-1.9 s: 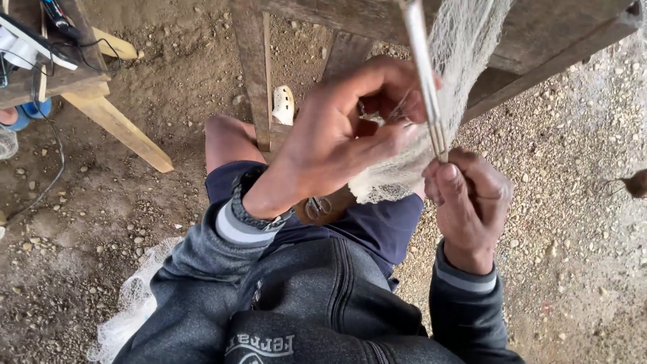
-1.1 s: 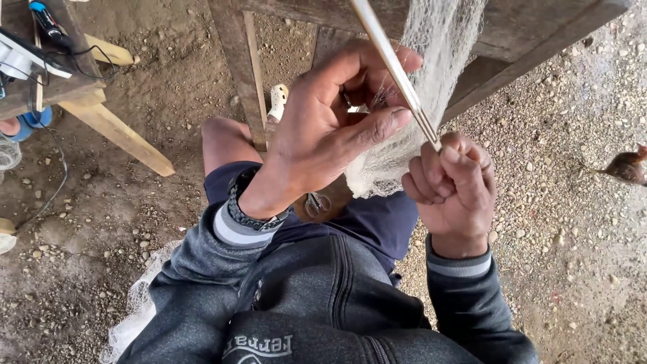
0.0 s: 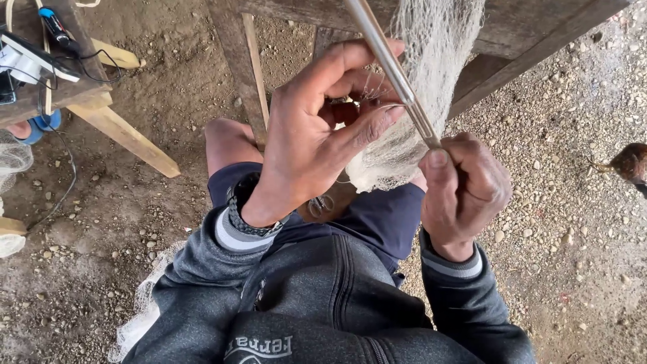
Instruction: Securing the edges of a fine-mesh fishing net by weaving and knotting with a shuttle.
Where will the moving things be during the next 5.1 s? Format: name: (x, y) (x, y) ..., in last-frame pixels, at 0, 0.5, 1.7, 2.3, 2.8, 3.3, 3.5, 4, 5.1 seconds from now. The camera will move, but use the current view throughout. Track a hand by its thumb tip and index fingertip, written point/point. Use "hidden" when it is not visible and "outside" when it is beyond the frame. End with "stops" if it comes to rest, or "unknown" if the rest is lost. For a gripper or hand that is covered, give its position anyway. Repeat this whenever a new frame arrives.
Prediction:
wooden netting shuttle: (396, 75) (391, 75) (403, 84) (397, 83) (407, 77) (404, 75) (408, 75) (408, 102) (570, 216)
white fine-mesh fishing net: (425, 91) (415, 93) (430, 96) (450, 94) (456, 89) (458, 88) (457, 87) (441, 88) (408, 104)
left hand: (405, 113)/(395, 52) (397, 104)/(370, 59) (417, 128)/(407, 40) (424, 129)/(432, 40) (430, 108)/(432, 18) (432, 118)/(435, 9) (432, 117)/(438, 9) (405, 103)/(410, 4) (371, 110)/(361, 74)
right hand: (446, 153)/(431, 171) (421, 145)/(427, 155) (433, 165)/(438, 195) (469, 158)/(476, 190) (476, 153)/(485, 183) (474, 150)/(484, 182) (468, 152)/(477, 182) (474, 176)/(478, 199) (605, 243)/(610, 265)

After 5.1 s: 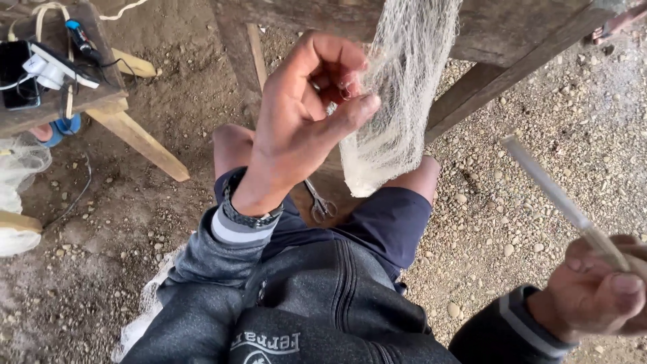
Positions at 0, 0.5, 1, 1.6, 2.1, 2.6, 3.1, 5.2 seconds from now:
wooden netting shuttle: (576, 216) (578, 243) (581, 270) (543, 232) (484, 190) (413, 138) (404, 123) hidden
white fine-mesh fishing net: (406, 93) (390, 91) (382, 89) (368, 91) (393, 92) (408, 86) (401, 85) (383, 91)
left hand: (370, 98)/(361, 64) (333, 57)/(338, 62) (304, 57)/(311, 77) (292, 80)/(314, 85) (334, 102)/(350, 91) (364, 116)/(366, 99) (372, 112)/(350, 89) (356, 101)/(347, 74)

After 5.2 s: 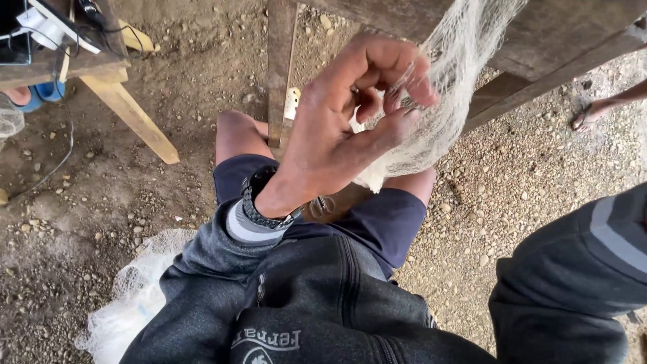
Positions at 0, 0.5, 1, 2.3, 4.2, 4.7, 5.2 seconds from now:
wooden netting shuttle: hidden hidden hidden (494, 183) (605, 180) (379, 238) (522, 102)
white fine-mesh fishing net: (445, 96) (447, 93) (422, 87) (439, 89) (430, 88) (444, 90) (435, 83)
left hand: (412, 103)/(415, 76) (419, 102)/(421, 59) (389, 80)/(388, 44) (406, 99)/(400, 24) (416, 118)/(399, 70) (423, 141)/(414, 59) (400, 102)/(382, 31)

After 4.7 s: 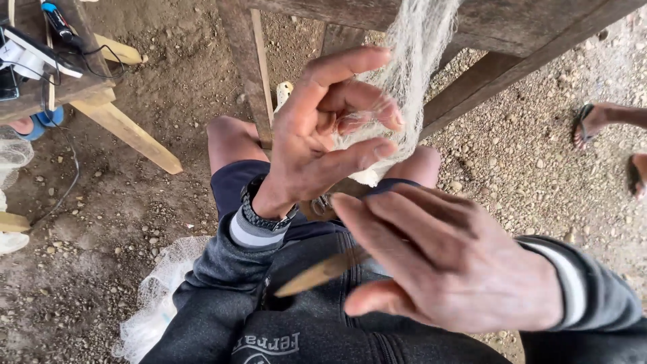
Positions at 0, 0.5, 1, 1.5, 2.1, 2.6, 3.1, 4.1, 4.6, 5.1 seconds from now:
wooden netting shuttle: (349, 260) (500, 92) (477, 105) (446, 106) (468, 149) (436, 185) (423, 180) (329, 191) (285, 197) (300, 172)
white fine-mesh fishing net: (409, 89) (398, 83) (392, 83) (390, 87) (399, 79) (398, 78) (395, 84) (386, 93) (380, 91) (382, 88)
metal scissors: (321, 204) (321, 204) (321, 204) (321, 204) (321, 204) (321, 204) (321, 204) (321, 204) (317, 183) (319, 184)
left hand: (393, 146)/(372, 58) (362, 108)/(334, 30) (366, 110)/(342, 35) (365, 107)/(340, 29) (379, 113)/(351, 34) (386, 117)/(361, 45) (377, 118)/(353, 48) (358, 100)/(341, 29) (313, 68)/outside (308, 63)/outside
right hand: (347, 308)/(346, 204) (523, 82)/(517, 63) (491, 120)/(458, 89) (471, 102)/(447, 96) (410, 106)/(410, 97) (420, 115)/(424, 104) (399, 131)/(402, 126) (386, 238)/(372, 212) (328, 202)/(326, 193) (334, 196)/(330, 188)

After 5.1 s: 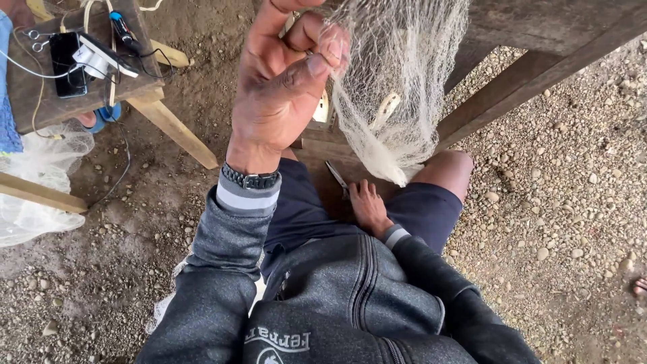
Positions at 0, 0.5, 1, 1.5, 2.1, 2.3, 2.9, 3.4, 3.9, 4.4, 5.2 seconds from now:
wooden netting shuttle: (311, 167) (327, 143) (321, 136) (315, 128) hidden hidden hidden hidden hidden hidden (523, 302)
white fine-mesh fishing net: (394, 89) (392, 88) (394, 88) (388, 80) (435, 93) (443, 88) (431, 85) (417, 93) (393, 102) (406, 105) (394, 99)
metal scissors: (343, 186) (343, 190) (344, 190) (362, 207) (442, 135) (444, 127) (438, 120) (489, 172) (354, 184) (340, 194) (340, 194)
left hand: (322, 64)/(320, 2) (323, 64)/(322, 3) (332, 73)/(337, 12) (337, 77)/(336, 18) (424, 116)/(417, 65) (420, 120)/(422, 58) (416, 114)/(416, 65) (394, 99)/(386, 50) (352, 91)/(350, 32) (373, 104)/(370, 37) (371, 99)/(360, 36)
right hand: (357, 199)/(353, 190) (361, 203)/(355, 192) (357, 202)/(355, 193) (377, 230)/(367, 211) (419, 151)/(467, 102) (427, 140)/(466, 97) (434, 121)/(462, 89) (441, 187)/(483, 180) (364, 198)/(367, 192) (343, 187)/(362, 164) (552, 336)/(553, 304)

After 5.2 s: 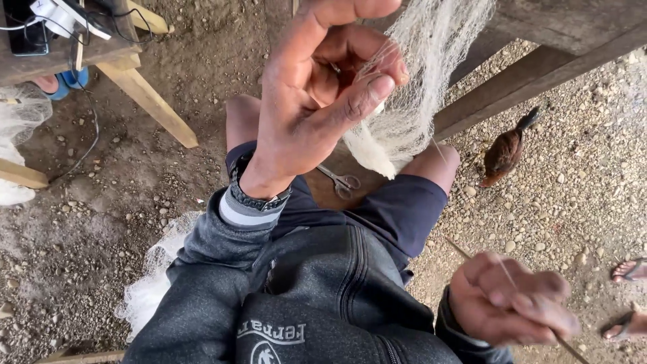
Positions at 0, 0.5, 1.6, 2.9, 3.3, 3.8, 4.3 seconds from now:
wooden netting shuttle: (516, 300) (580, 259) (572, 74) (408, 126) (445, 176) (477, 219) (448, 264)
white fine-mesh fishing net: (417, 86) (411, 97) (424, 103) (434, 82) (428, 84) (427, 85) (431, 89)
left hand: (392, 84)/(387, 11) (384, 69)/(365, 13) (405, 93)/(403, 17) (415, 96)/(402, 33) (417, 101)/(399, 40) (415, 98)/(402, 43) (420, 109)/(405, 55)
right hand: (542, 333)/(545, 303) (626, 289)/(627, 234) (536, 90)/(566, 47) (372, 139)/(398, 168) (553, 238)/(537, 175) (455, 201)/(448, 182) (417, 239)/(414, 203)

